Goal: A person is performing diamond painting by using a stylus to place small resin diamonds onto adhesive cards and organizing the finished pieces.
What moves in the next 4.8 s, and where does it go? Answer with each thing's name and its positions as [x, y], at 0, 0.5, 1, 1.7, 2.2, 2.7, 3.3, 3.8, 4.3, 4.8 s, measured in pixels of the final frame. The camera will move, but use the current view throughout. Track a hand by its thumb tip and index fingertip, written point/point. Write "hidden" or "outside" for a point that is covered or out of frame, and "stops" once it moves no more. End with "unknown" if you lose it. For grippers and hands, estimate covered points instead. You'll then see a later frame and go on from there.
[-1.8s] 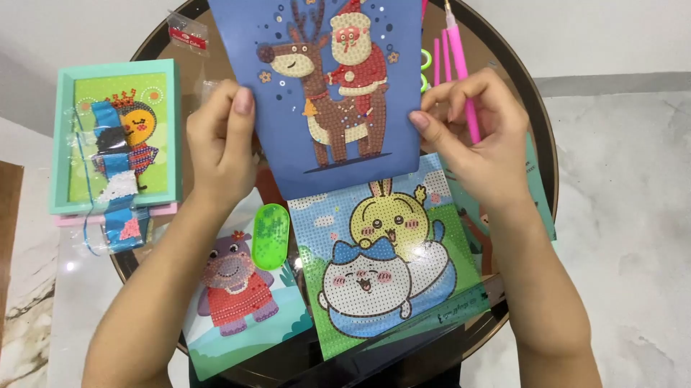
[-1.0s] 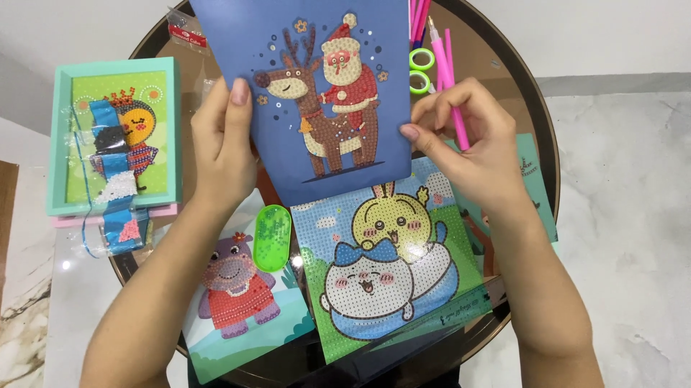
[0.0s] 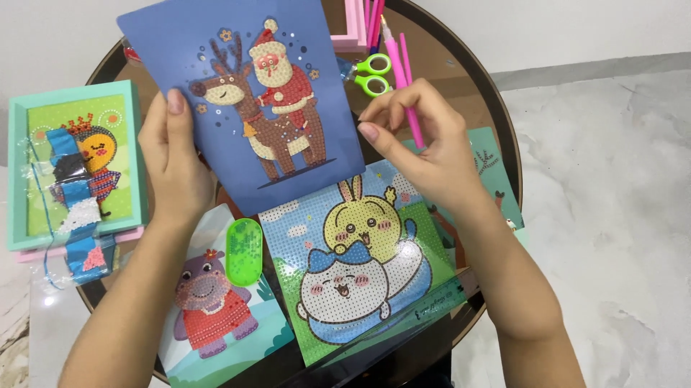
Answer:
blue Santa and reindeer card: [254, 97] [253, 97] [254, 96] [259, 99] [261, 101] [264, 106] [116, 52] [131, 54] [144, 56] [149, 58]
pink stylus pen: [403, 84] [399, 86] [321, 232] [303, 249] [334, 192] [412, 123] [370, 116] [333, 146] stops
left hand: [175, 99]/[206, 101] [180, 100]/[209, 109] [182, 98]/[211, 103] [188, 98]/[214, 111] [189, 100]/[217, 114] [182, 106]/[215, 125] [24, 91]/[75, 80] [51, 91]/[72, 52] [65, 92]/[109, 81] [71, 92]/[114, 80]
right hand: [366, 128]/[393, 129] [365, 133]/[397, 135] [320, 281]/[349, 260] [314, 287]/[332, 267] [327, 258]/[336, 232] [429, 140]/[389, 120] [371, 114]/[363, 115] [323, 152]/[305, 140] [319, 155]/[303, 145] [319, 154]/[303, 146]

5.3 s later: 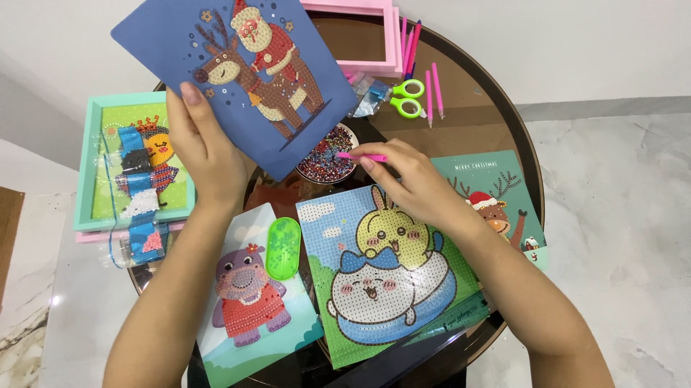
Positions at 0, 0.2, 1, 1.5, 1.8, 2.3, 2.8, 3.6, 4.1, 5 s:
blue Santa and reindeer card: [246, 72] [245, 71] [253, 72] [259, 74] [260, 75] [261, 74] [259, 74] [261, 74] [265, 74] [278, 77]
pink stylus pen: [373, 157] [374, 156] [373, 160] [371, 163] [370, 163] [370, 164] [372, 157] [436, 153] [549, 177] [496, 218]
left hand: [187, 93]/[211, 82] [186, 94]/[212, 87] [191, 92]/[206, 63] [199, 95]/[209, 62] [200, 92]/[213, 58] [203, 96]/[204, 58] [198, 95]/[199, 56] [200, 98]/[205, 63] [213, 91]/[233, 76] [227, 94]/[234, 105]
right hand: [366, 163]/[350, 154] [367, 162]/[351, 152] [365, 163]/[350, 158] [361, 166]/[347, 160] [361, 167]/[347, 161] [360, 169]/[345, 161] [369, 159]/[352, 153] [438, 136]/[419, 148] [574, 149]/[535, 164] [497, 207]/[486, 220]

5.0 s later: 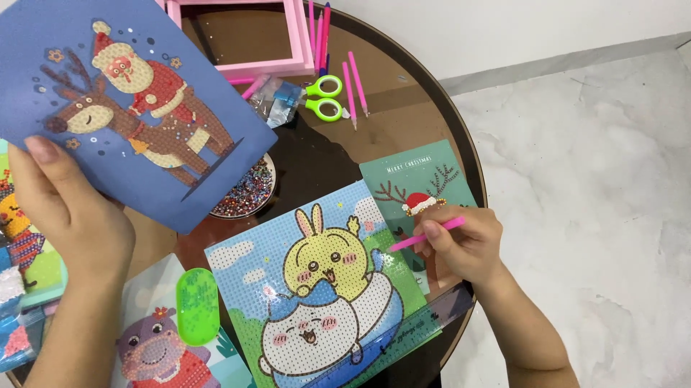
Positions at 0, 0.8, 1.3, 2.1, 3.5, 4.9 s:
blue Santa and reindeer card: [124, 108] [120, 108] [121, 108] [146, 120] [133, 115] [147, 126]
pink stylus pen: [426, 235] [420, 237] [419, 237] [491, 232] [407, 258] [462, 297]
translucent blue ruler: [373, 361] [373, 361] [373, 361] [373, 361] [373, 361] [354, 355]
left hand: [37, 148]/[70, 155] [45, 150]/[69, 115] [45, 149]/[75, 128] [59, 150]/[94, 121] [22, 149]/[84, 126] [50, 154]/[97, 151]
right hand: [426, 224]/[418, 237] [420, 228]/[414, 235] [418, 228]/[412, 235] [500, 286]/[480, 278] [440, 324]/[420, 283] [443, 346]/[479, 341]

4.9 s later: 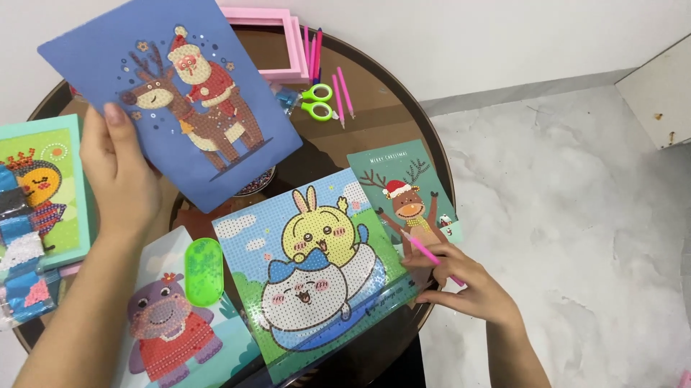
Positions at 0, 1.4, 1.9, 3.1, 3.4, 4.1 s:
blue Santa and reindeer card: [181, 99] [143, 90] [143, 90] [147, 97] stops
pink stylus pen: [432, 257] [512, 250] [504, 247] [489, 248] [488, 249] [521, 249]
translucent blue ruler: [340, 327] [407, 240] [402, 240] [391, 245] [386, 242] [418, 231]
left hand: [111, 110]/[138, 118] [63, 111]/[95, 86] [66, 110]/[100, 125] [63, 113]/[96, 96] [65, 112]/[102, 100] [73, 109]/[107, 116]
right hand: [417, 300]/[447, 291] [488, 271]/[517, 279] [479, 270]/[508, 277] [466, 271]/[493, 278] [464, 270]/[490, 277] [495, 269]/[520, 281]

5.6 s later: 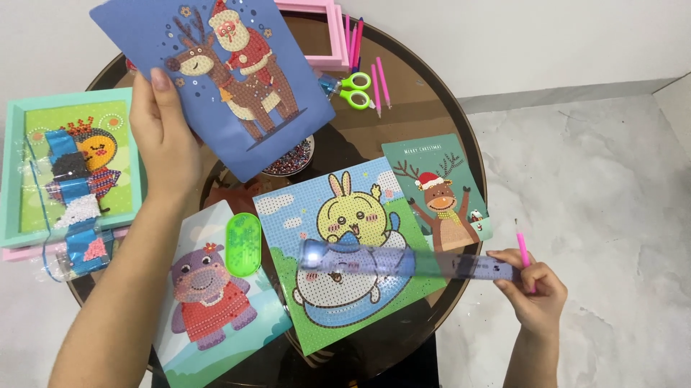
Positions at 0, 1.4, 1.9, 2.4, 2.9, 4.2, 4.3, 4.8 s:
blue Santa and reindeer card: [222, 67] [218, 68] [202, 52] [269, 76] [349, 47] [345, 95] stops
pink stylus pen: [526, 257] [457, 256] [507, 84] [403, 51] [445, 31] [339, 107] [334, 114] [326, 119]
translucent blue ruler: [408, 263] [343, 304] stops
left hand: [158, 75]/[182, 79] [157, 73]/[182, 63] [143, 71]/[152, 38] [222, 91]/[234, 95] [280, 123]/[268, 91] [275, 150]/[292, 142] stops
right hand: [499, 281]/[530, 291] [435, 306]/[458, 289] [512, 107]/[477, 82] [387, 69]/[393, 79] [413, 51]/[438, 45] [339, 103]/[330, 103] [331, 111]/[325, 109] [325, 115]/[314, 117]

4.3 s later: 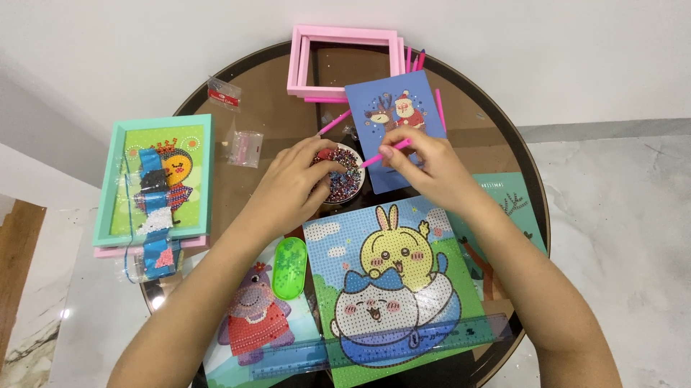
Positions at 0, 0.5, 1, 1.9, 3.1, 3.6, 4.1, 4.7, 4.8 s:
pink stylus pen: [385, 154] [377, 158] [402, 138] [385, 153] [378, 157] stops
right hand: [382, 151]/[377, 148] [376, 155]/[366, 155] [404, 130]/[393, 133] [384, 149]/[376, 151] [378, 153]/[368, 152] [379, 152]/[371, 151] [381, 152]/[373, 151] [380, 152]/[371, 152] [376, 155]/[368, 155]

